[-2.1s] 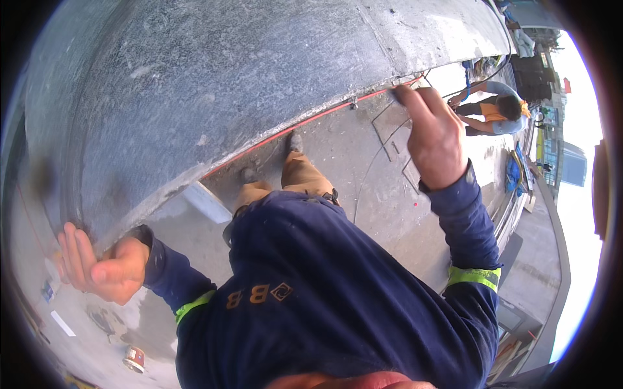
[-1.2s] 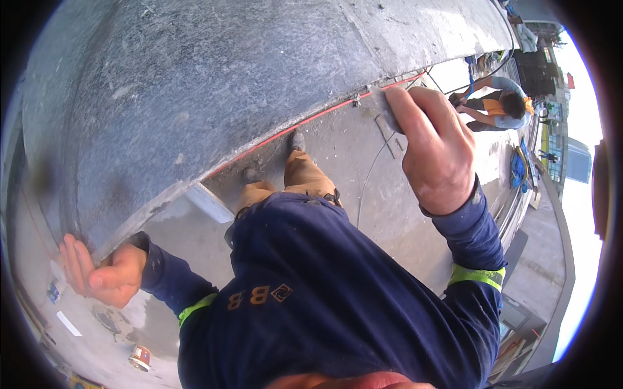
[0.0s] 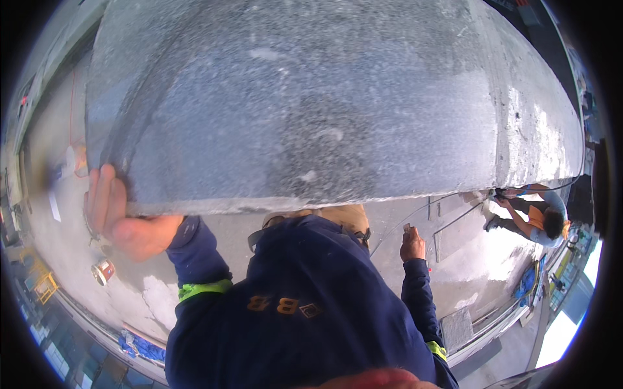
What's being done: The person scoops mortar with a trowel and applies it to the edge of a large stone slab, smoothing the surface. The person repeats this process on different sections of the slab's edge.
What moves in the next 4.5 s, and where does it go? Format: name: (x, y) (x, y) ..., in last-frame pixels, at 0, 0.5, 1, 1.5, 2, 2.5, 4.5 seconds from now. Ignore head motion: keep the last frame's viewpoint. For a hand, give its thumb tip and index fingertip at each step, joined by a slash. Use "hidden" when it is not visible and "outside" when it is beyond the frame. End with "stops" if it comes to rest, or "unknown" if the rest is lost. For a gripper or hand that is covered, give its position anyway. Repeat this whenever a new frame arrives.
black-handled metal putty knife (trowel): (408, 230) (397, 217) (386, 258) (335, 237) (368, 244) (354, 261) (309, 263)
left hand: (149, 217)/(99, 198) (109, 229)/(108, 172) (109, 221)/(116, 162) (110, 225)/(120, 163) (109, 226)/(112, 163) (308, 239)/(324, 234) (321, 204)/(330, 231)
right hand: (406, 236)/(408, 232) (394, 226)/(396, 218) (368, 242)/(371, 218) (350, 224)/(340, 205) (388, 225)/(379, 201) (378, 232)/(365, 204) (324, 242)/(343, 219)

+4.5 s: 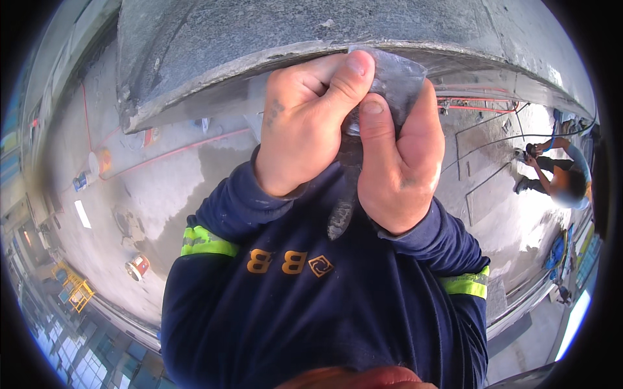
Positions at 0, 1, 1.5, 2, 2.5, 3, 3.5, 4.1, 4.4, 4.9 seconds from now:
black-handled metal putty knife (trowel): (357, 131) (358, 124) (482, 166) (516, 217) (488, 191) (453, 158) (483, 183) (502, 93) (472, 74) (472, 72)
left hand: (358, 53)/(372, 96) (355, 51)/(376, 78) (408, 89)/(393, 33) (457, 151)/(492, 115) (348, 142)/(347, 119) (409, 108)/(421, 95) (523, 43)/(519, 30) (507, 25)/(516, 39) (505, 18)/(520, 40) (508, 14)/(522, 39)
right hand: (369, 102)/(381, 79) (371, 92)/(382, 72) (508, 157)/(508, 130) (539, 214)/(544, 200) (510, 180)/(509, 165) (467, 154)/(461, 133) (500, 182)/(492, 163) (484, 91)/(515, 83) (451, 69)/(490, 63) (463, 52)/(484, 58)

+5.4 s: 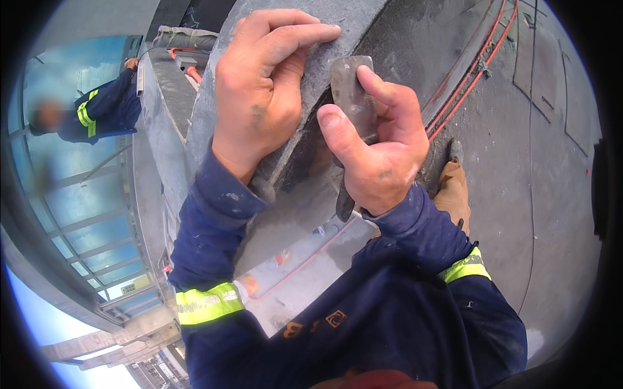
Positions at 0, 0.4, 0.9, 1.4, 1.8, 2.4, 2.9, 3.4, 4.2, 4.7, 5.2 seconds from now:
black-handled metal putty knife (trowel): (357, 115) (351, 113) (390, 80) (412, 58) (414, 53) (434, 24) (445, 16) (443, 16) outside (461, 62) outside
right hand: (321, 121)/(357, 79) (320, 110)/(358, 65) (356, 63)/(383, 38) (396, 6)/(411, 1) outside outside outside outside outside (462, 11)/(444, 18) outside

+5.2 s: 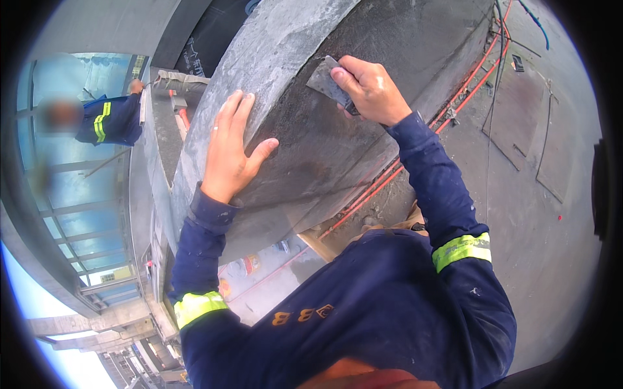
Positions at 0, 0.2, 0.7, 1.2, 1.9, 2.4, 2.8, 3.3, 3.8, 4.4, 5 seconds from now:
black-handled metal putty knife (trowel): (336, 88) (339, 91) (338, 96) (340, 98) (334, 99) (324, 91) (401, 119) (479, 158) (485, 150) (478, 206) (502, 235)
right hand: (337, 74)/(344, 84) (341, 79)/(351, 86) (338, 87)/(350, 89) (338, 89)/(350, 93) (341, 89)/(353, 92) (330, 87)/(343, 90) (405, 103)/(406, 115) (486, 135)/(480, 131) (493, 128)/(486, 124) (471, 212)/(474, 211) (496, 239)/(500, 241)

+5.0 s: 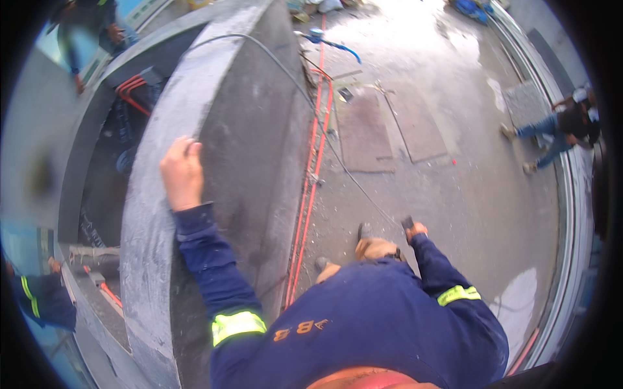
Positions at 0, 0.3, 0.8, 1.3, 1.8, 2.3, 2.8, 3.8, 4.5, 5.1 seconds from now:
black-handled metal putty knife (trowel): (408, 225) (403, 206) (456, 246) (450, 188) (435, 131) (445, 115) (418, 59) hidden outside (212, 8)
left hand: (194, 144)/(189, 140) (173, 149)/(166, 147) (153, 181)/(145, 179) unknown
right hand: (405, 231)/(411, 229) (404, 211)/(408, 209) (456, 239)/(457, 241) (448, 206)/(451, 207) (435, 130)/(436, 129) (442, 114)/(445, 114) (417, 57)/(417, 60) (327, 6)/(330, 8) outside (206, 8)/(208, 14)

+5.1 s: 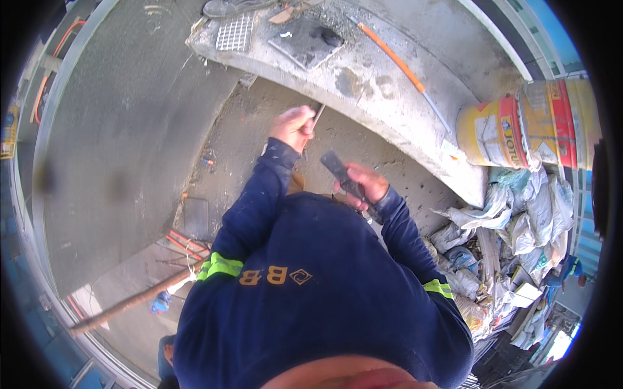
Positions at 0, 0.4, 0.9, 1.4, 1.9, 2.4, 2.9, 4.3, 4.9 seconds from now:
black-handled metal putty knife (trowel): (349, 184) (357, 118) (340, 63) (337, 63) (336, 61) (311, 51) (333, 62) (317, 68) (340, 60)
left hand: (303, 109)/(308, 115) (224, 195)/(226, 198) (230, 199)/(229, 196) (193, 177)/(199, 179) (205, 180)/(210, 180) (223, 195)/(222, 192) (236, 203)/(235, 202) (228, 201)/(229, 201) (233, 205)/(233, 205)
right hand: (353, 167)/(339, 165) (348, 117)/(353, 111) (336, 67)/(343, 61) (333, 67)/(342, 62) (332, 67)/(339, 65) (309, 58)/(311, 47) (336, 72)/(339, 67) (318, 75)/(322, 69) (332, 51)/(328, 51)

